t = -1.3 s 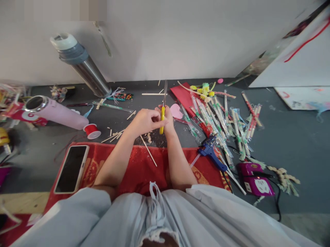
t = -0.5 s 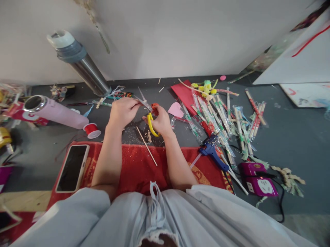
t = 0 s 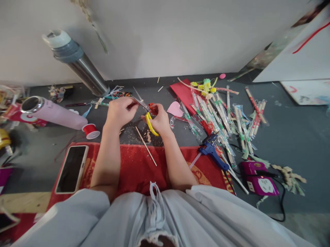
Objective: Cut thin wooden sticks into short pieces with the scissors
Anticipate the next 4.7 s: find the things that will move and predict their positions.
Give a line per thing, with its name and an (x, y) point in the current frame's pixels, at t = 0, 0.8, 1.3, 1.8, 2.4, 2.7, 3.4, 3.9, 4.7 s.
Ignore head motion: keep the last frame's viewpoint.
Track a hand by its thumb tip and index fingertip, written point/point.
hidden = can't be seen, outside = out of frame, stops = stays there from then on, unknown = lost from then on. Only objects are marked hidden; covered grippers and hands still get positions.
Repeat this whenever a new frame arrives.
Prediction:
scissors with yellow and red handles: (148, 113) (150, 112) (150, 112) (150, 112) (151, 112) (150, 112) (150, 112) (151, 112) (173, 103)
thin wooden stick: (135, 104) (138, 103) (137, 103) (137, 103) (139, 104) (139, 104) (139, 104) (139, 104) (172, 87)
left hand: (137, 106)/(137, 106) (138, 104)/(142, 103) (139, 103)/(141, 106) (140, 103)/(142, 107) (141, 105)/(144, 104) (141, 103)/(143, 106) (141, 103)/(144, 106) (141, 104)/(144, 107) (168, 125)/(160, 99)
right hand: (140, 117)/(150, 107) (141, 116)/(152, 104) (139, 118)/(152, 104) (141, 115)/(152, 105) (142, 114)/(153, 106) (141, 116)/(153, 104) (140, 117)/(152, 105) (141, 116)/(153, 105) (173, 99)/(164, 102)

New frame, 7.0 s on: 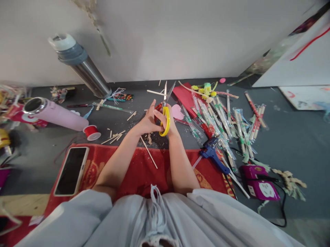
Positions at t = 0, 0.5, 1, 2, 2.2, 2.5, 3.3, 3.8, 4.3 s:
scissors with yellow and red handles: (165, 108) (166, 107) (166, 108) (154, 112) stops
thin wooden stick: (157, 93) (159, 94) (159, 94) (143, 105) (142, 105) stops
right hand: (153, 111)/(161, 105) (156, 108)/(162, 106) (156, 108)/(162, 106) (146, 116)/(156, 106) (145, 118)/(155, 106) (144, 119)/(153, 106) (142, 120)/(155, 103) (140, 121)/(153, 104) (140, 122)/(153, 104)

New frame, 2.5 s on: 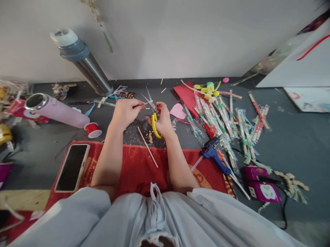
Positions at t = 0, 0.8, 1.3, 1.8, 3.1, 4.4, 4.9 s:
scissors with yellow and red handles: (155, 113) (155, 111) (154, 112) (154, 112) (154, 112) (163, 108) (159, 108)
thin wooden stick: (143, 104) (143, 104) (143, 104) (143, 105) (143, 104) (154, 96) (148, 98)
left hand: (143, 106)/(145, 106) (144, 106)/(147, 105) (141, 107)/(147, 105) (142, 106)/(143, 111) (143, 107)/(149, 103) (147, 106)/(147, 106) (161, 126)/(157, 101)
right hand: (146, 118)/(155, 104) (144, 118)/(157, 102) (141, 119)/(155, 102) (141, 121)/(155, 102) (144, 116)/(154, 103) (152, 107)/(166, 100) (150, 108)/(162, 101)

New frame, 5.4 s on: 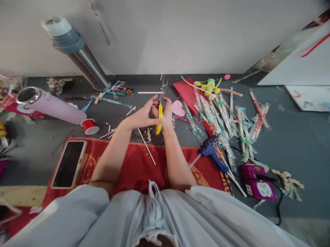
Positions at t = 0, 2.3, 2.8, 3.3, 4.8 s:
scissors with yellow and red handles: (161, 105) (148, 105) (148, 104) (148, 104) (152, 103)
thin wooden stick: (151, 93) (138, 91) (138, 92) (137, 93) (142, 92)
left hand: (162, 124)/(159, 96) (156, 108)/(151, 104) (156, 108)/(149, 102) (156, 107)/(150, 102) (146, 99)/(143, 100)
right hand: (150, 105)/(161, 98) (142, 113)/(144, 111) unknown

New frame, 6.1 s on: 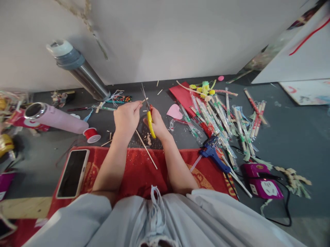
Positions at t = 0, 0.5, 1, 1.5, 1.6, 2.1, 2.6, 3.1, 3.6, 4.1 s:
scissors with yellow and red handles: (149, 111) (150, 110) (148, 112) (148, 113) (148, 113) (147, 112) (159, 108) (168, 107) (164, 108) (161, 110)
thin wooden stick: (139, 104) (141, 104) (136, 103) (136, 105) (136, 105) (135, 106) (150, 93) (169, 89) (161, 91) (152, 95)
left hand: (140, 106)/(142, 104) (141, 105)/(145, 104) (137, 104)/(140, 105) (137, 105)/(140, 104) (137, 105)/(139, 103) (136, 106)/(138, 105) (139, 100)/(132, 90) (167, 128)/(157, 100) (160, 131)/(156, 103) (162, 132)/(158, 102)
right hand: (144, 119)/(146, 111) (141, 115)/(145, 111) (141, 118)/(142, 116) (141, 118)/(141, 116) (141, 117)/(141, 116) (142, 115)/(144, 120) (154, 104)/(150, 112) (165, 101)/(153, 107) unknown

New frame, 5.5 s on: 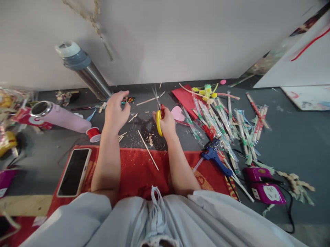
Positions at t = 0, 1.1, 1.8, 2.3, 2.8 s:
scissors with yellow and red handles: (159, 110) (154, 113) (153, 114) (158, 112) (163, 110)
thin wooden stick: (147, 101) (142, 108) (141, 106) (145, 101) (157, 93)
left hand: (129, 104)/(130, 92) (147, 108)/(150, 108) (141, 107)/(146, 108) (142, 102)/(144, 97) (164, 124)/(156, 106)
right hand: (151, 111)/(158, 113) (146, 115)/(154, 113) (144, 116)/(152, 114) unknown

